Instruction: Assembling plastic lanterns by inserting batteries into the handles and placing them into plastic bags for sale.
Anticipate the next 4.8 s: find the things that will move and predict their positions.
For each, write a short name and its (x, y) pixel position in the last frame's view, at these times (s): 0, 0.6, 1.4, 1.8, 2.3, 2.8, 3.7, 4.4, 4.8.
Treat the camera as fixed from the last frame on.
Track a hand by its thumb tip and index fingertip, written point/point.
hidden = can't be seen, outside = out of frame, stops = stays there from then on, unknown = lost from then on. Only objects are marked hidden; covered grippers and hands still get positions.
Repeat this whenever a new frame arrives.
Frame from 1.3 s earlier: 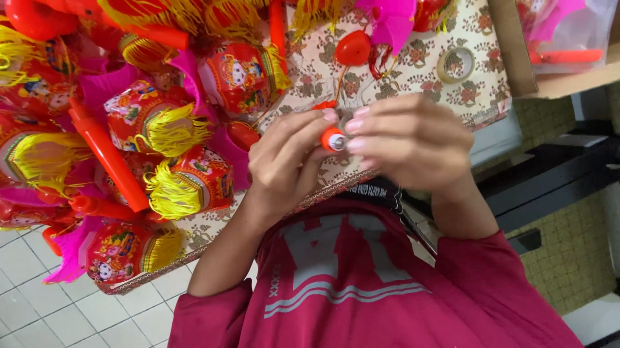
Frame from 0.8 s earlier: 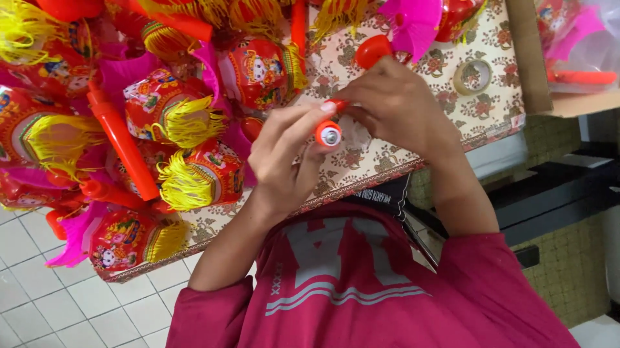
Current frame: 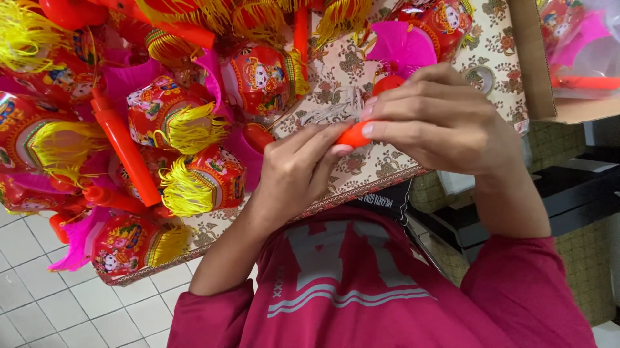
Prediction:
orange-red battery handle tube: (343, 139) (336, 138) (326, 140) (332, 139) (334, 139) (336, 142) (343, 134) stops
red handle cap with stem and rounded end: (366, 130) (372, 132) (374, 133) (379, 126) (378, 126) (384, 130) (392, 122) stops
red lantern with pink top and yellow tassel: (426, 34) (421, 41) (412, 44) stops
left hand: (345, 145)/(349, 123) (352, 146)/(344, 124) (348, 136)/(344, 118) (361, 156)/(346, 109) (355, 149)/(345, 102) (360, 153)/(340, 126) (342, 141)/(337, 126) (346, 138)/(334, 126) (350, 143)/(339, 126)
right hand: (370, 136)/(364, 127) (367, 141)/(359, 119) (356, 139)/(365, 129) (362, 140)/(363, 118) (359, 141)/(367, 118) (365, 138)/(371, 125) (373, 133)/(377, 114) stops

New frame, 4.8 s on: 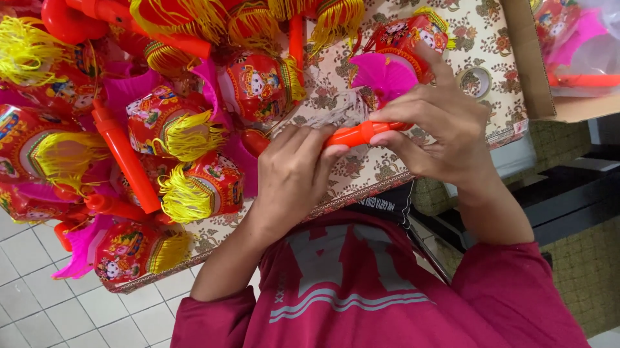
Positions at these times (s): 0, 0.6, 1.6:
orange-red battery handle tube: (339, 138) (338, 141) (345, 149)
left hand: (345, 148)/(334, 132) (344, 147)/(337, 133) (352, 157)/(350, 126)
right hand: (368, 138)/(372, 120) (371, 137)/(372, 117) (385, 127)/(380, 106)

